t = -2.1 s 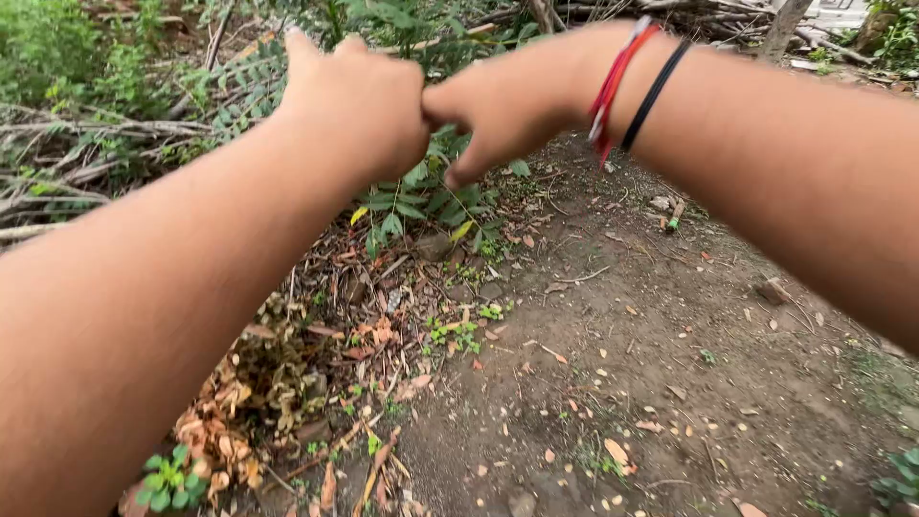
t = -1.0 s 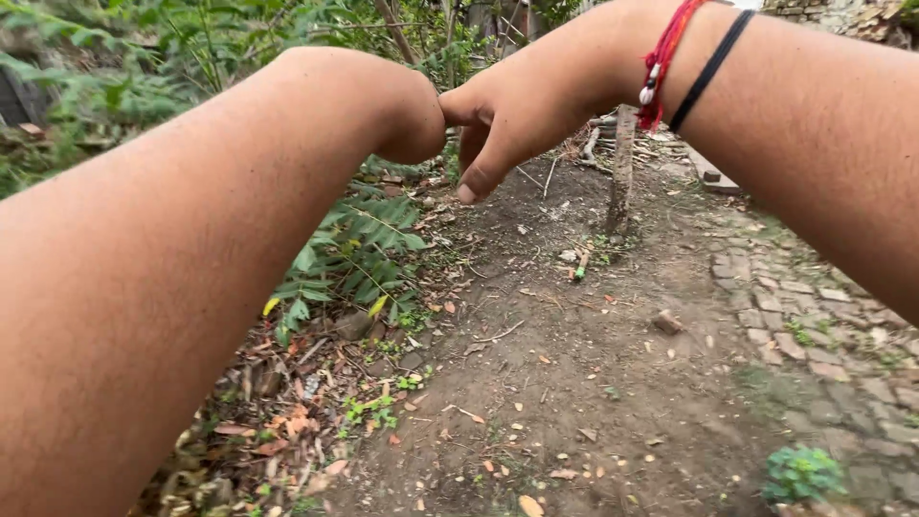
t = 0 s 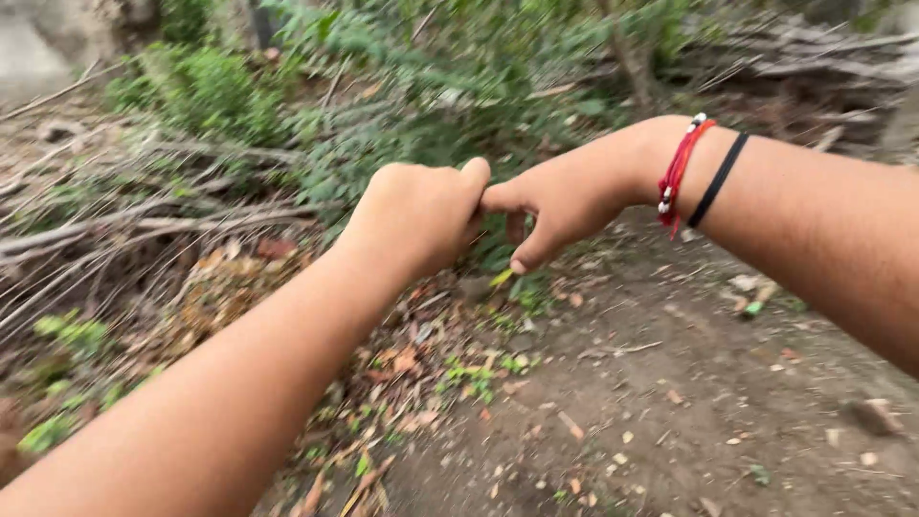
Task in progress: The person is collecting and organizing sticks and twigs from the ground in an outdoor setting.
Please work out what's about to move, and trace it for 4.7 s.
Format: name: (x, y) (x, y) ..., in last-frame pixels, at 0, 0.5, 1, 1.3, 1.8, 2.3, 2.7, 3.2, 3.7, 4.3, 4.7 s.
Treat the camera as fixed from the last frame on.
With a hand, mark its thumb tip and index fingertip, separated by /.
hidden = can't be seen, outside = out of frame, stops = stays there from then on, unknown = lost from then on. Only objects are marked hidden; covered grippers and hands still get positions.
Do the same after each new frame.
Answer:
left hand: (475, 201)/(463, 184) (300, 242)/(284, 234) (442, 180)/(422, 177) (581, 145)/(567, 143) (703, 121)/(694, 115) (724, 111)/(716, 113) (724, 102)/(716, 103) (719, 120)/(709, 118) (767, 146)/(756, 143) (776, 157)/(765, 155) (770, 162)/(764, 164)
right hand: (513, 275)/(489, 224) (341, 296)/(314, 254) (490, 214)/(445, 182) (631, 178)/(588, 136) (735, 153)/(712, 113) (743, 129)/(732, 109) (751, 114)/(732, 96) (754, 125)/(728, 113) (808, 149)/(775, 137) (822, 158)/(789, 143) (806, 164)/(779, 155)

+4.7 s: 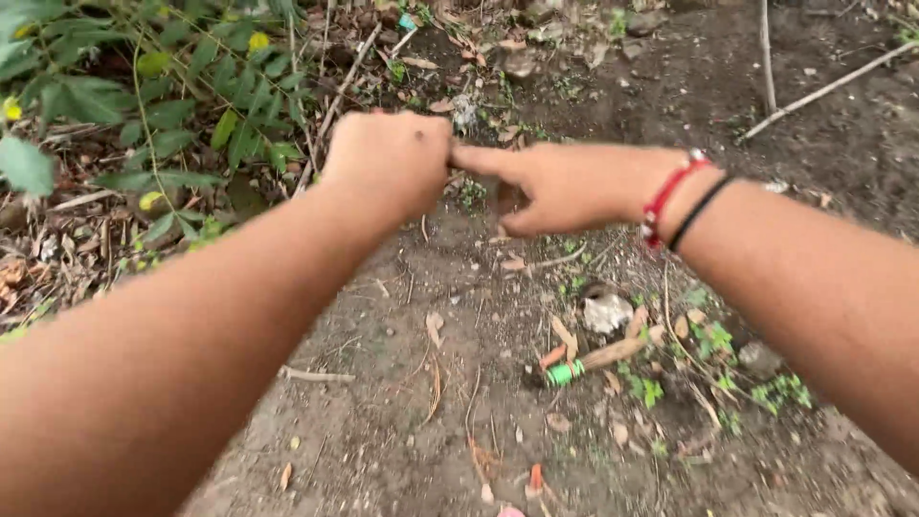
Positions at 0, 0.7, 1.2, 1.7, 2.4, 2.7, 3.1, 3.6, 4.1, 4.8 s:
small stick broom with green handle: (592, 360) (592, 360) (592, 360) (594, 364) (586, 374) (578, 381) (532, 365) (523, 368) (578, 373) (578, 373)
left hand: (428, 162)/(424, 159) (487, 309)/(486, 309) (486, 348)/(479, 339) (476, 357)/(472, 344) (444, 379)/(444, 351) (472, 375)/(471, 347) (516, 385)/(523, 352) (493, 381)/(495, 351) (459, 370)/(449, 339) (415, 359)/(391, 341)
right hand: (506, 227)/(445, 149) (516, 339)/(498, 310) (518, 365)/(508, 343) (557, 384)/(587, 385) (563, 409)/(596, 394) (558, 426)/(585, 404) (527, 417)/(550, 393) (526, 421)/(544, 394) (523, 388)/(542, 378) (456, 347)/(468, 328)

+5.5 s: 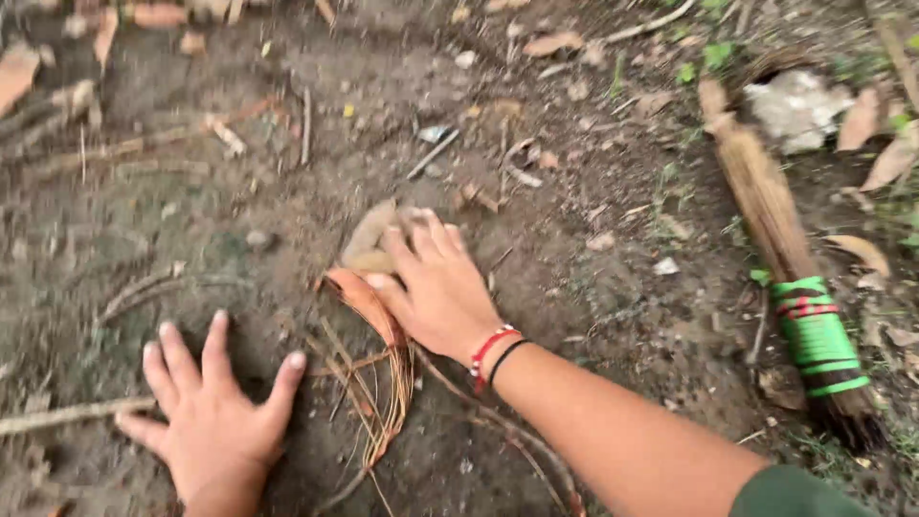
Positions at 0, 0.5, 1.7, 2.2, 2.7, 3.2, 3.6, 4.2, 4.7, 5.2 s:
bundle of twigs and dry leaves: (381, 323) (371, 335) (344, 405) (329, 437) (306, 450) (254, 463) (283, 476) (291, 359) (290, 348) (290, 348)
left hand: (304, 360)/(220, 316) (306, 357)/(220, 313) (321, 375)/(296, 335) (251, 365)/(191, 343) (206, 384)/(147, 370) (202, 405)/(144, 386) (35, 450)/(38, 449) (264, 324)/(240, 305) (210, 367)/(138, 370) (162, 369)/(123, 411)
right hand: (389, 264)/(393, 235) (380, 238)/(395, 197) (372, 499)/(458, 424) (387, 487)/(415, 402) (428, 419)/(434, 378) (332, 464)/(320, 439) (389, 451)/(389, 398) (360, 460)/(365, 402) (431, 413)/(437, 349) (457, 350)/(483, 296)

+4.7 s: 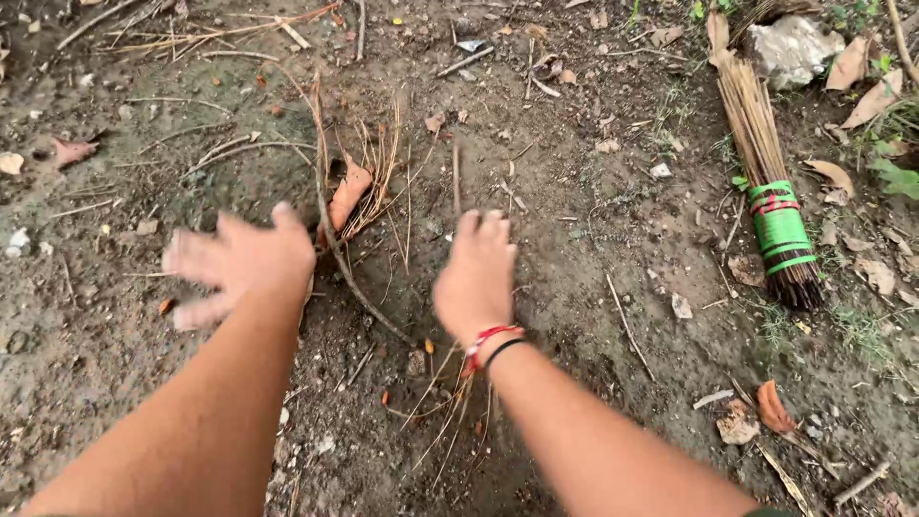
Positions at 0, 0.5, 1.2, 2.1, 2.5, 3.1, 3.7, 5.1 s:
bundle of twigs and dry leaves: (352, 201) (352, 201) (335, 191) (340, 194) (340, 194) (356, 201) (359, 223) (432, 216)
left hand: (288, 210)/(229, 211) (249, 211)/(212, 248) (298, 93)/(324, 103) outside (352, 217)/(274, 219) (358, 227)/(322, 219) (374, 222)/(332, 216) (297, 156)/(283, 108)
right hand: (460, 262)/(468, 211) (485, 211)/(508, 171) (347, 122)/(371, 102) outside (438, 238)/(484, 197) (413, 248)/(413, 205) (379, 263)/(385, 234) (411, 222)/(418, 226)

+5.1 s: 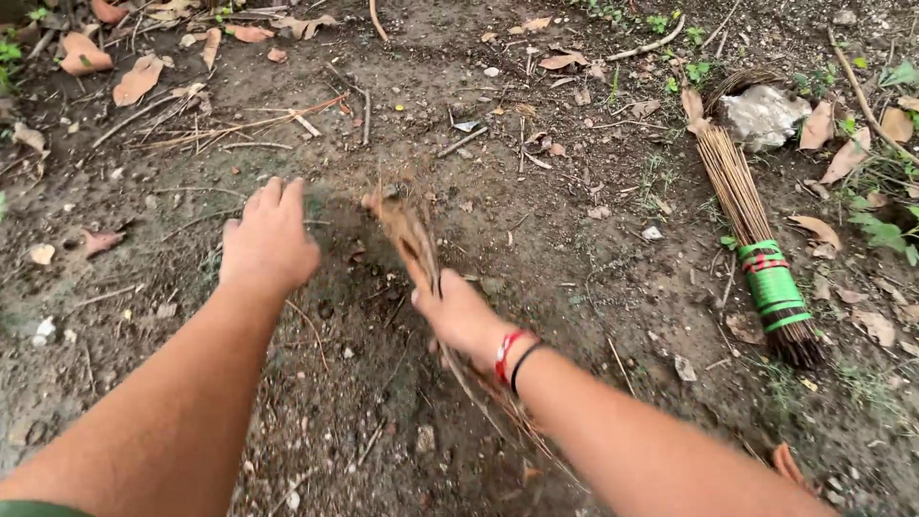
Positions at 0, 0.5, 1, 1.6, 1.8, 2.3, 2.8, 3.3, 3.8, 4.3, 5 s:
bundle of twigs and dry leaves: (435, 294) (404, 318) (440, 301) (308, 253) (257, 289) (165, 363) outside outside outside outside outside
left hand: (308, 237)/(296, 194) (319, 225)/(303, 210) (352, 205)/(347, 215) (260, 173)/(276, 190) (184, 176)/(225, 207) (156, 261)/(181, 286) outside/(58, 337) outside outside outside outside
right hand: (416, 295)/(422, 297) (414, 348)/(421, 309) (409, 286)/(416, 294) (267, 236)/(271, 243) (206, 278)/(208, 267) (124, 343)/(132, 321) outside outside outside outside outside

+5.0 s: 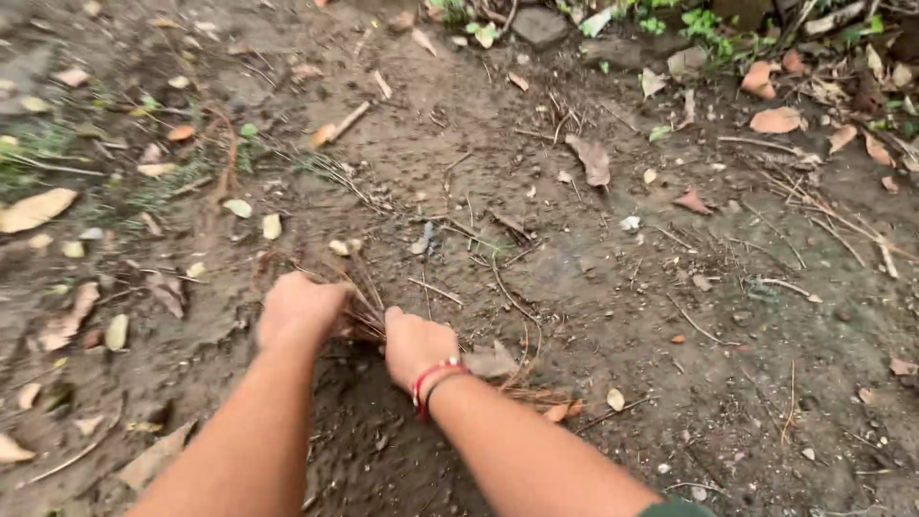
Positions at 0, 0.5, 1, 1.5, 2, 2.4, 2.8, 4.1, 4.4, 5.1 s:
bundle of twigs and dry leaves: (385, 330) (367, 332) (354, 339) (375, 342) (401, 275) (370, 288) (335, 315) (344, 341) (354, 340) (341, 334)
left hand: (353, 290)/(336, 297) (321, 276)/(297, 284) (220, 276)/(164, 254) (239, 277)/(236, 280) (366, 227)/(363, 239) (317, 225)/(309, 240) (147, 264)/(121, 238) (137, 297)/(116, 309) (306, 243)/(297, 257) (293, 294)/(281, 297)
right hand: (399, 336)/(404, 325) (387, 346)/(389, 340) (327, 342)/(351, 333) (343, 341)/(354, 344) (383, 230)/(378, 247) (335, 223)/(338, 250) (295, 281)/(303, 298) (307, 311)/(311, 322) (313, 301)/(312, 313) (304, 285)/(309, 307)

